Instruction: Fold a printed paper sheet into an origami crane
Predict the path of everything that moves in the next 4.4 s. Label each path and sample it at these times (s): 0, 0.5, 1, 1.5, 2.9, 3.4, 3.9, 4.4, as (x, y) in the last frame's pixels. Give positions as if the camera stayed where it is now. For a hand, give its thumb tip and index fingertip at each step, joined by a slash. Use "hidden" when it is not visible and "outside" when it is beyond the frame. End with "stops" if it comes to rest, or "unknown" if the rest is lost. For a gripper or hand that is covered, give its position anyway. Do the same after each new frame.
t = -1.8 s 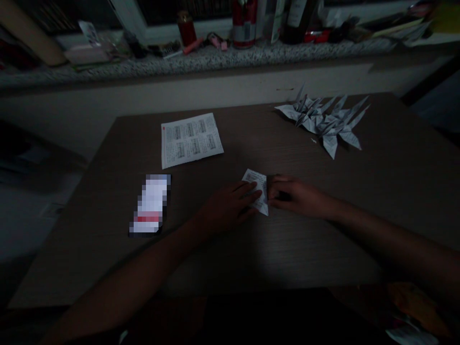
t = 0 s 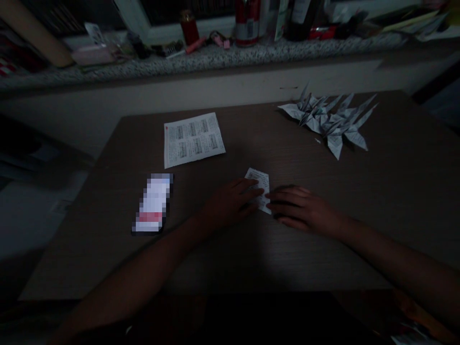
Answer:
left hand: (256, 206)/(263, 193) (245, 208)/(256, 196) (245, 200)/(249, 198) (250, 189)/(247, 187) (253, 214)/(256, 194) (257, 224)/(260, 197) (258, 221)/(260, 196) (256, 219)/(261, 195)
right hand: (280, 220)/(267, 211) (272, 197)/(258, 188) (271, 197)/(257, 188) (266, 208)/(254, 195) (269, 201)/(258, 185) (266, 201)/(255, 185) (266, 200)/(257, 185) (266, 198)/(254, 183)

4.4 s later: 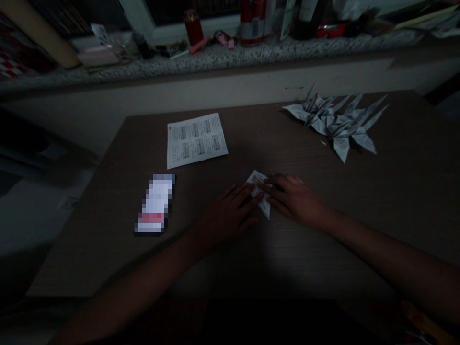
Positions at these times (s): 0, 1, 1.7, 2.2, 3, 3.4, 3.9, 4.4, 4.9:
left hand: (258, 222)/(263, 197) (250, 222)/(261, 205) (259, 249)/(271, 216) (254, 236)/(263, 206) (255, 234)/(264, 213) (254, 235)/(265, 215) (255, 222)/(259, 202) (262, 231)/(262, 200) (262, 227)/(260, 203)
right hand: (269, 201)/(256, 185) (268, 201)/(256, 185) (269, 201)/(257, 185) (267, 210)/(258, 185) (268, 214)/(260, 195) (268, 217)/(260, 193) (278, 204)/(261, 193) (274, 187)/(274, 185) (268, 180)/(271, 183)

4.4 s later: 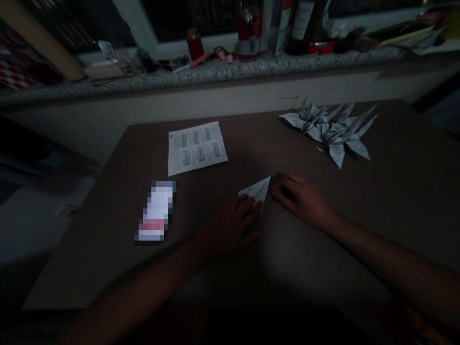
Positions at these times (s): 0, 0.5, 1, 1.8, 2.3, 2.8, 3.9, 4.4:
left hand: (263, 237)/(262, 206) (263, 233)/(260, 208) (262, 229)/(260, 208) (262, 232)/(263, 209) (259, 232)/(260, 210) (258, 232)/(261, 209) (240, 205)/(241, 188) (246, 206)/(246, 192)
right hand: (274, 193)/(273, 190) (268, 186)/(271, 189) (263, 212)/(267, 211) (272, 177)/(276, 180) (258, 208)/(244, 188) (272, 201)/(262, 176) (274, 218)/(257, 205) (261, 192)/(258, 179)

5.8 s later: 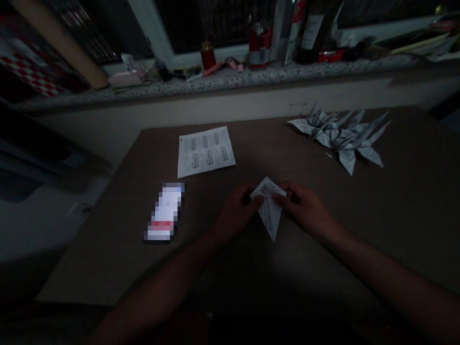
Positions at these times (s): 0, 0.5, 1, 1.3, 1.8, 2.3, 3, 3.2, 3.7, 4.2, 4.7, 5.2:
folded printed paper: (270, 204) (270, 207) (272, 209) (269, 209) (267, 208) (266, 208) (265, 211) (267, 209) (268, 207) (269, 209) (270, 215) (267, 214)
left hand: (265, 197)/(263, 195) (265, 197)/(264, 196) (262, 197)/(267, 193) (260, 196)/(267, 195) (264, 195)/(264, 195) (260, 198)/(263, 191) (266, 200)/(265, 201) (266, 197)/(265, 196) (262, 192)/(266, 193) (266, 196)/(265, 199) (268, 197)/(267, 203) (258, 188)/(260, 203)
right hand: (270, 196)/(272, 198) (272, 197)/(274, 199) (273, 196)/(273, 197) (279, 190)/(270, 193) (272, 199)/(268, 190) (273, 194)/(270, 198) (269, 199)/(270, 204) (273, 196)/(273, 200) (276, 195)/(276, 198) (275, 198)/(275, 201) (272, 199)/(276, 207) (278, 199)/(270, 209)

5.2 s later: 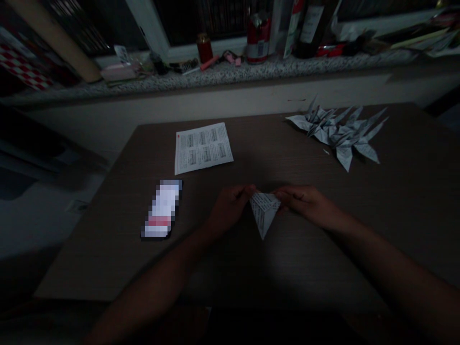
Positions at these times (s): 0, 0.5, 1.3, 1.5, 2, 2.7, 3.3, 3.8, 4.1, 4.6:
folded printed paper: (264, 210) (264, 204) (263, 196) (264, 196) (265, 200) stops
left hand: (255, 184)/(257, 199) (259, 192)/(257, 190) (259, 204)/(258, 185) (259, 204)/(259, 184) (259, 197)/(253, 192) (253, 203)/(256, 188) (253, 202)/(261, 200) (253, 202)/(260, 201) (252, 204)/(261, 202) (263, 218)/(263, 206)
right hand: (274, 195)/(267, 205) (271, 200)/(266, 189) (274, 190)/(271, 186) (273, 191)/(272, 184) (271, 199)/(265, 185) (276, 193)/(274, 194) (277, 212)/(273, 204) (279, 218)/(277, 215) (280, 221)/(277, 219) (280, 215)/(276, 215)

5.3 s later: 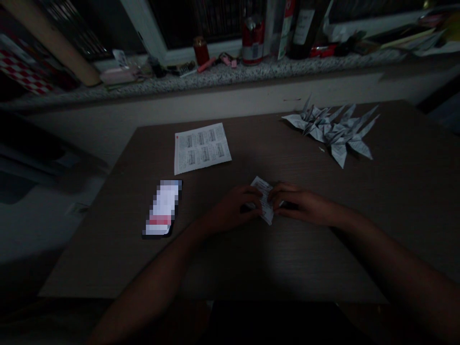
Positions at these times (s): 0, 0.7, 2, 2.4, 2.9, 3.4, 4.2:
folded printed paper: (263, 199) (263, 201) (262, 188) (261, 187) (262, 194) (265, 200) (261, 195)
left hand: (261, 214)/(263, 212) (263, 215)/(263, 188) (249, 186)/(249, 185) (251, 183)/(251, 180) (244, 179)/(245, 177) (241, 192)/(243, 189) (244, 199)/(257, 188)
right hand: (277, 213)/(273, 213) (276, 200)/(261, 190) (264, 186)/(260, 179) (263, 188)/(255, 175) (261, 193)/(256, 179) (269, 193)/(265, 188) (268, 189)/(264, 184)

